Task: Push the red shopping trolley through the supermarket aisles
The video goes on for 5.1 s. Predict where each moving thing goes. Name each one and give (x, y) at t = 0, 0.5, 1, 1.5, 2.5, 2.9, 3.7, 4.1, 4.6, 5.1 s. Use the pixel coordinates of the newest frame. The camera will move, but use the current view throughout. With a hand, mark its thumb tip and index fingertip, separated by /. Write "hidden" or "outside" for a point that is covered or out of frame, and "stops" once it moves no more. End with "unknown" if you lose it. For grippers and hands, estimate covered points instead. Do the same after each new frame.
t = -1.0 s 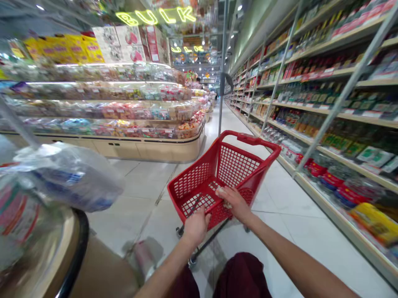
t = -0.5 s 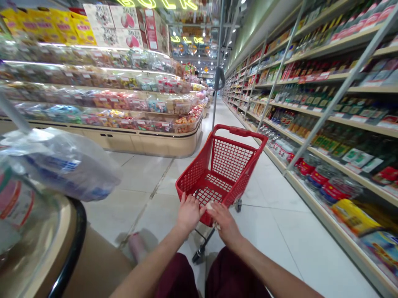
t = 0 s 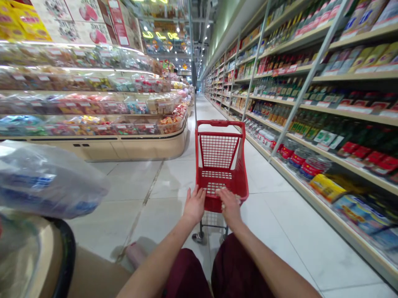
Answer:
red shopping trolley: (221, 168) (225, 167) (216, 165) (205, 167) (192, 168) (188, 170) (185, 168) (184, 168) (185, 172) (187, 170)
crumpled white wiping cloth: (228, 197) (239, 195) (214, 200) (214, 216) (231, 187) (227, 193) (199, 198) (196, 198) (210, 205) (223, 193)
left hand: (201, 201)/(206, 191) (205, 202)/(211, 193) (202, 200)/(208, 190) (194, 202)/(200, 190) (206, 205)/(209, 192) (193, 206)/(200, 197) (191, 204)/(197, 196) (180, 208)/(188, 192) (193, 206)/(200, 191) (192, 209)/(199, 200)
right hand: (226, 201)/(216, 190) (245, 201)/(237, 189) (217, 209)/(209, 208) (216, 212)/(211, 210) (233, 193)/(229, 184) (230, 202)/(224, 192) (206, 217)/(198, 210) (204, 218)/(196, 210) (215, 212)/(208, 206) (228, 203)/(221, 196)

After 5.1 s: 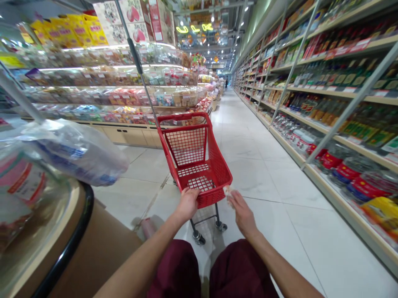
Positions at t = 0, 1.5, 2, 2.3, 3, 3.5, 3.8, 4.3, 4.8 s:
red shopping trolley: (194, 163) (207, 166) (216, 167) (220, 168) (225, 166) (226, 167) (225, 168) stops
crumpled white wiping cloth: (228, 194) (222, 196) (234, 202) (229, 203) (226, 205) (214, 204) (248, 211) (242, 215) (256, 192)
left hand: (193, 203)/(202, 195) (192, 208)/(202, 193) (199, 204)/(204, 189) (194, 203)/(201, 188) (204, 204)/(207, 189) (203, 204)/(207, 189) (196, 205)/(203, 190) (197, 204)/(202, 189) (217, 200)/(215, 203)
right hand: (233, 205)/(225, 196) (228, 202)/(222, 193) (240, 207)/(231, 196) (240, 209)/(229, 199) (234, 214)/(225, 202) (224, 211)/(214, 201) (262, 219)/(248, 211) (257, 223)/(242, 212) (264, 198)/(254, 190)

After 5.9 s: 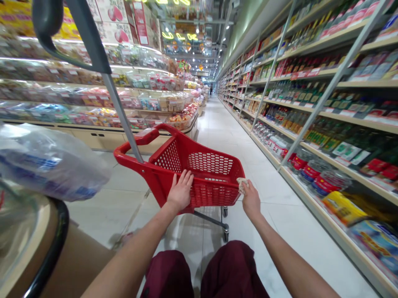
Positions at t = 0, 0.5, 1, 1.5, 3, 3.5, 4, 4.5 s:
crumpled white wiping cloth: (241, 185) (214, 183) (212, 182) (236, 184) (187, 188) (161, 181) (159, 175) (169, 179)
left hand: (187, 192)/(192, 175) (181, 195)/(187, 177) (180, 192)/(189, 176) (186, 196)/(189, 176) (177, 184)/(187, 177) (156, 179)/(166, 169) (161, 178)/(169, 168) (166, 177)/(172, 169)
right hand: (239, 190)/(233, 181) (221, 187)/(214, 180) (222, 188)/(214, 182) (235, 189)/(228, 181) (229, 198)/(224, 183) (230, 197)/(224, 183) (231, 198)/(225, 183) (234, 198)/(232, 183)

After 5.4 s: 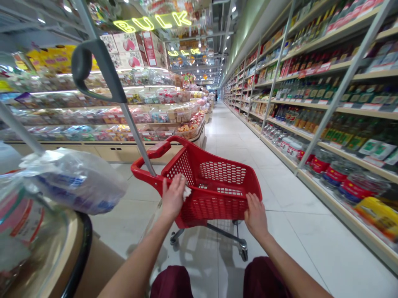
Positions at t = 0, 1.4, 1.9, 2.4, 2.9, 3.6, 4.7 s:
crumpled white wiping cloth: (186, 191) (210, 201) (212, 204) (197, 192) (217, 191) (256, 198) (248, 205)
left hand: (182, 190)/(187, 180) (202, 197)/(210, 189) (204, 198)/(212, 190) (195, 192)/(202, 182) (216, 201)/(211, 181) (193, 184)/(193, 184) (196, 187)/(197, 183)
right hand: (251, 210)/(246, 194) (254, 210)/(246, 196) (254, 211)/(246, 195) (256, 211)/(248, 196) (212, 194)/(216, 182) (255, 200)/(247, 188) (255, 217)/(244, 208)

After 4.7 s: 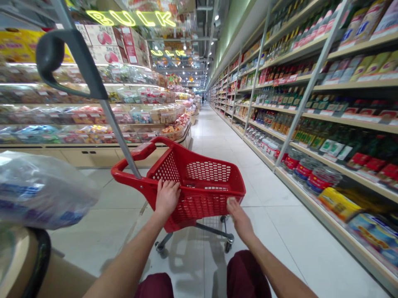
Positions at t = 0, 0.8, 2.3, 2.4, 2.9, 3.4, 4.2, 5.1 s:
crumpled white wiping cloth: (231, 203) (211, 207) (147, 184) (150, 199) (194, 192) (227, 196) (220, 183) (242, 185)
left hand: (180, 188)/(181, 184) (175, 200)/(180, 184) (135, 217)/(136, 199) (132, 217)/(133, 199) (147, 197)/(155, 178) (161, 197)/(166, 180) (169, 198)/(172, 181) (171, 200)/(174, 183)
right hand: (237, 214)/(227, 206) (215, 213)/(206, 210) (149, 202)/(141, 196) (148, 209)/(142, 206) (198, 190)/(190, 184) (229, 194)/(223, 185) (223, 193)/(218, 181) (245, 196)/(237, 184)

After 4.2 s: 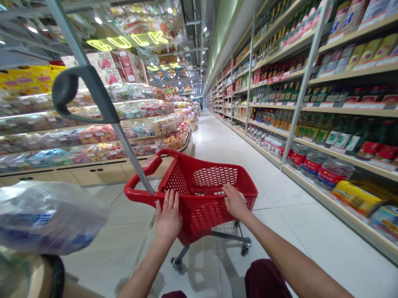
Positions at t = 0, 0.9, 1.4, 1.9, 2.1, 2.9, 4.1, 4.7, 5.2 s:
red shopping trolley: (196, 196) (197, 197) (200, 198) (200, 197) (200, 197) (200, 196) (200, 197) (202, 197) (204, 196)
crumpled white wiping cloth: (226, 190) (248, 189) (230, 191) (233, 191) (256, 190) (257, 190) (256, 190) (245, 196) (250, 198)
left hand: (175, 212)/(177, 194) (178, 214)/(179, 196) (179, 216)/(181, 196) (181, 217)/(182, 197) (184, 216)/(184, 197) (188, 218)/(188, 197) (188, 216)/(190, 196) (186, 216)/(188, 197) (190, 216)/(190, 197)
right hand: (229, 200)/(223, 188) (253, 201)/(242, 189) (243, 205)/(231, 194) (244, 206)/(232, 195) (256, 203)/(247, 189) (258, 202)/(250, 187) (260, 194)/(252, 185) (254, 201)/(243, 191) (255, 201)/(245, 193)

